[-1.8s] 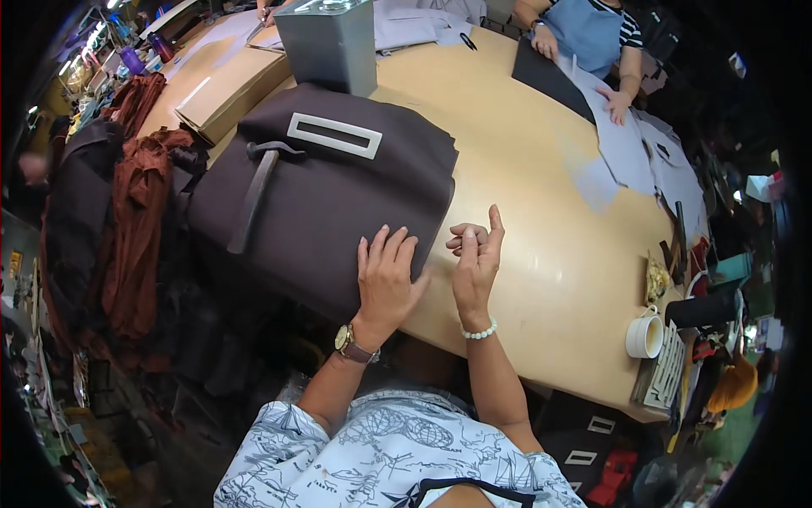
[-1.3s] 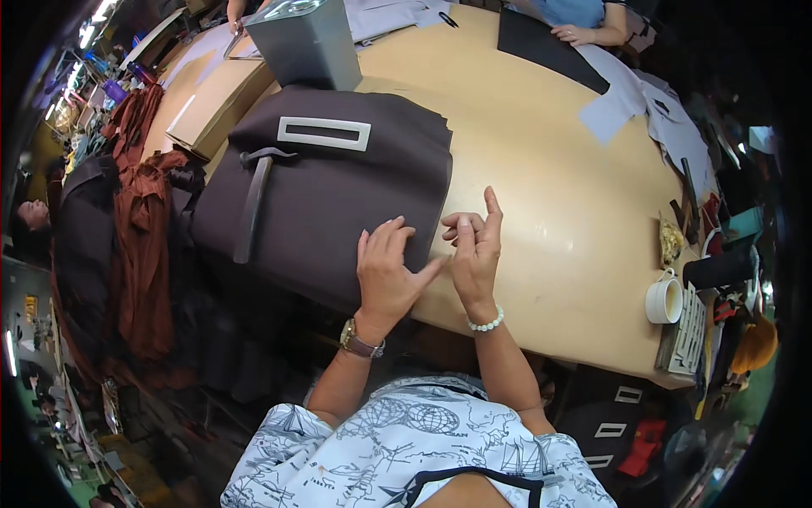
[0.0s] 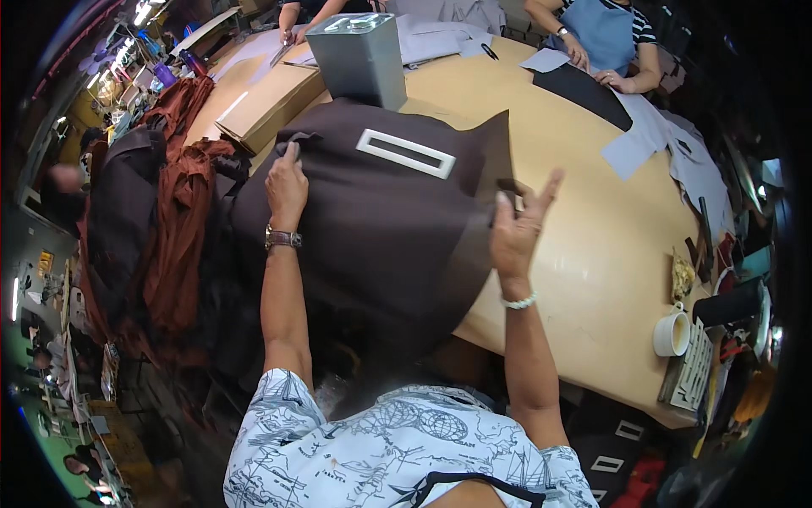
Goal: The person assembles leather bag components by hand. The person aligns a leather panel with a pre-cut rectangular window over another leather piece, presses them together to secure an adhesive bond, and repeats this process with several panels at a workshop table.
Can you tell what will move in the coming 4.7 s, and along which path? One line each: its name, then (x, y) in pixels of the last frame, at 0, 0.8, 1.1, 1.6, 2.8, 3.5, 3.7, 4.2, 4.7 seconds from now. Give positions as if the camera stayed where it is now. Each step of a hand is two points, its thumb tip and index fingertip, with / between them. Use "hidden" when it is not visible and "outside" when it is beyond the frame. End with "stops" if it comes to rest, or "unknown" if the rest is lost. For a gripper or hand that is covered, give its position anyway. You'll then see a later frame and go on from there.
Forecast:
dark brown leather panel with white rectangular window: (387, 222) (551, 342) (565, 335) (568, 332) (561, 331) (560, 330) (560, 331) (562, 331) (561, 339)
dark metal hammer: (289, 165) (315, 192) stops
left hand: (297, 163)/(294, 144) (519, 373)/(529, 329) (525, 333)/(536, 292) (527, 335)/(540, 294) (527, 334)/(539, 292) (478, 328)/(491, 301) (478, 327)/(491, 301) (473, 331)/(484, 307) (480, 312)/(473, 300)
right hand: (505, 195)/(557, 170) (638, 353)/(671, 340) (650, 357)/(680, 344) (676, 336)/(688, 333) (597, 351)/(612, 326) (590, 345)/(600, 310) (577, 337)/(585, 302) (540, 319)/(547, 282) (623, 376)/(650, 368)

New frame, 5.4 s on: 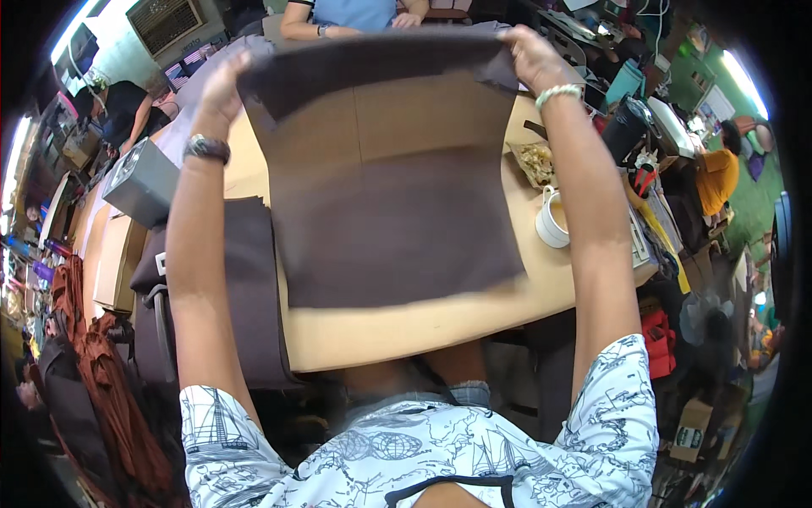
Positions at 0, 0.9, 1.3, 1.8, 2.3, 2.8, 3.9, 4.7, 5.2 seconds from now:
dark brown leather panel with white rectangular window: (387, 171) (424, 300) (411, 266) (416, 233) (416, 245) (402, 129) (419, 271) (424, 264) (416, 270)
left hand: (245, 55)/(255, 49) (331, 383)/(337, 349) (302, 265)/(299, 227) (317, 222)/(298, 198) (332, 310)/(302, 282) (273, 83)/(277, 76) (321, 276)/(310, 267) (322, 228)/(312, 228) (303, 250)/(305, 248)
right hand: (496, 33)/(509, 30) (553, 336)/(570, 287) (553, 217)/(576, 185) (516, 176)/(540, 152) (536, 263)/(554, 235) (532, 81)/(535, 70) (528, 228)/(550, 196) (524, 203)/(545, 173) (505, 197)/(523, 162)

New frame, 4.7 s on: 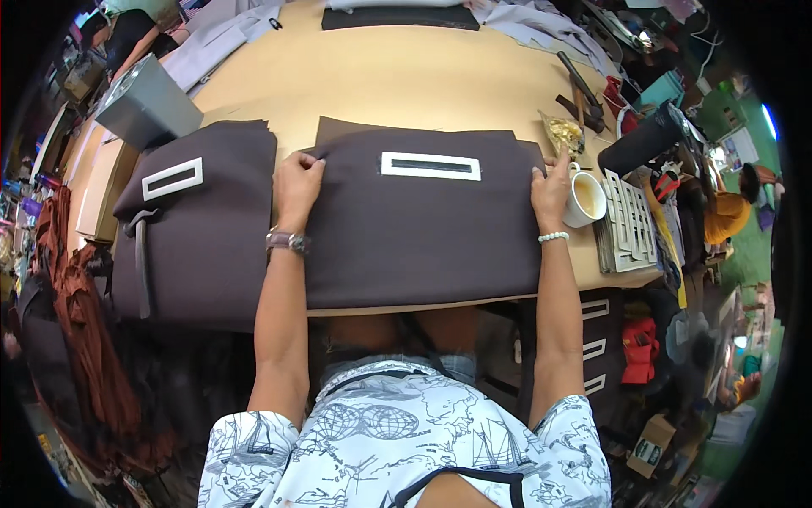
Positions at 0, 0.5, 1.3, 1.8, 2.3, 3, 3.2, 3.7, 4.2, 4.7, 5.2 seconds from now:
dark brown leather panel with white rectangular window: (425, 216) (416, 221) (415, 195) (414, 205) (425, 205) (427, 226) (423, 230) (410, 224) (419, 220) (499, 286) (597, 377)
left hand: (320, 165)/(309, 164) (297, 185)/(299, 184) (312, 141)/(296, 130) (390, 314)/(383, 268) (317, 265)/(294, 256) (323, 251)/(297, 236) (326, 236)/(311, 231) (334, 240)/(312, 196) (320, 236)/(292, 201) (364, 255)/(371, 234) (548, 361)/(581, 335)
right hand: (536, 172)/(563, 146) (517, 162)/(541, 131) (509, 132)/(536, 104) (398, 312)/(422, 264) (521, 259)/(570, 245) (536, 245)/(567, 225) (533, 223)/(563, 201) (544, 229)/(572, 210) (535, 213)/(564, 196) (575, 309)/(602, 303) (652, 381)/(673, 374)

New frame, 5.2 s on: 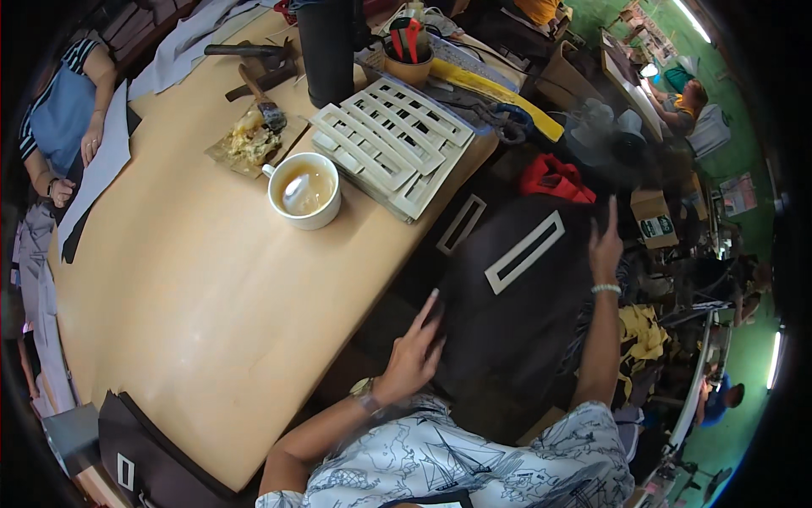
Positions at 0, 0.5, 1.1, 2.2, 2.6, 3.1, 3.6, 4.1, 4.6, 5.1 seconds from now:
dark brown leather panel with white rectangular window: (520, 298) (475, 281) (431, 340) stops
dark brown leather panel with white rectangular window: (152, 467) (152, 467) (152, 467) (167, 483) (168, 488) (171, 481) (199, 449) (260, 420) (290, 410) (264, 399)
left hand: (444, 345)/(448, 304) (422, 314)/(402, 281) (386, 380)/(374, 347) (180, 463)/(179, 463) (175, 464)/(174, 463) outside (140, 473)/(121, 471) (252, 425)/(203, 420) (266, 432)/(216, 425) (189, 429)/(159, 411)
right hand: (596, 220)/(613, 196) (514, 186)/(540, 163) (447, 235)/(503, 211) (162, 445)/(133, 416) (163, 451)/(136, 421) (136, 440)/(108, 401) (210, 363)/(185, 307) (288, 294)/(300, 228) (356, 263)/(375, 205) (341, 249)/(371, 186)

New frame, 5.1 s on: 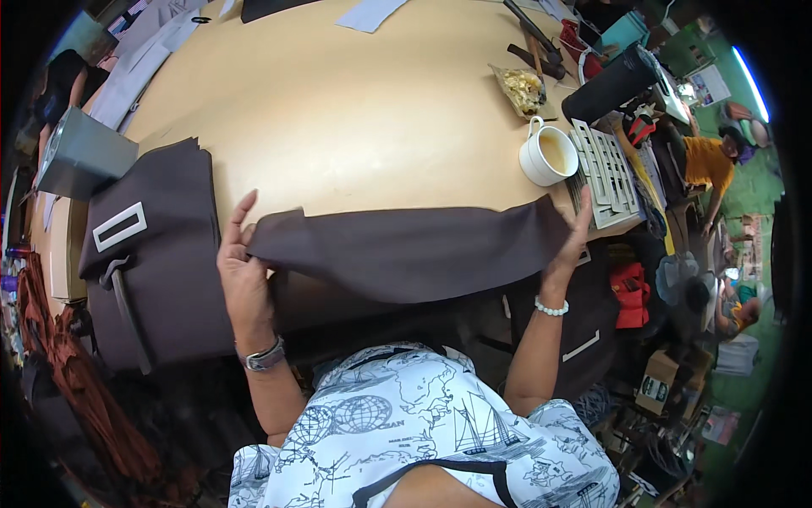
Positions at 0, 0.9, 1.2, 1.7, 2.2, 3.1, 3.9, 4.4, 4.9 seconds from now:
dark brown leather panel with white rectangular window: (406, 260) (408, 253) (408, 256) (404, 260) (399, 256) (396, 257) (402, 263) (393, 247) (324, 78)
left hand: (279, 232)/(255, 192) (304, 269)/(279, 239) (304, 271)/(279, 240) (309, 286)/(281, 252) (310, 283)/(281, 251) (305, 288)/(277, 249) (299, 316)/(281, 283) (241, 226)/(240, 203) outside
right hand: (545, 206)/(576, 187) (537, 157)/(564, 149) (572, 182)/(574, 174) (480, 245)/(457, 213) (464, 240)/(466, 205) (415, 248)/(400, 209) (512, 240)/(540, 203) (514, 175)/(533, 142) outside

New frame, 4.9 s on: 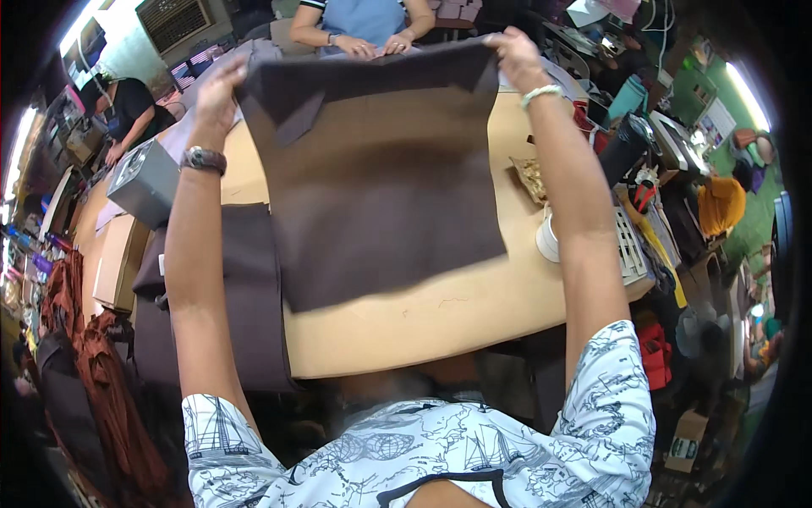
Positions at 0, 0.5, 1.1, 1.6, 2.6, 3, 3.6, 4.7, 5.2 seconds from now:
dark brown leather panel with white rectangular window: (378, 171) (392, 174) (397, 250) (388, 231) (390, 227) (391, 227) (412, 302) (484, 332) (504, 326)
left hand: (248, 73)/(251, 60) (281, 257)/(278, 227) (315, 261)/(315, 240) (299, 191)/(298, 178) (353, 326)/(331, 296) (313, 290)/(292, 283) (330, 364)/(314, 329) (376, 316)/(385, 284) (433, 334)/(431, 300)
right hand: (488, 46)/(499, 30) (527, 211)/(539, 166) (509, 224)/(523, 186) (463, 157)/(475, 124) (437, 291)/(462, 253) (503, 248)/(530, 222) (537, 307)/(559, 274) (574, 356)/(600, 361) (565, 336)/(569, 341)

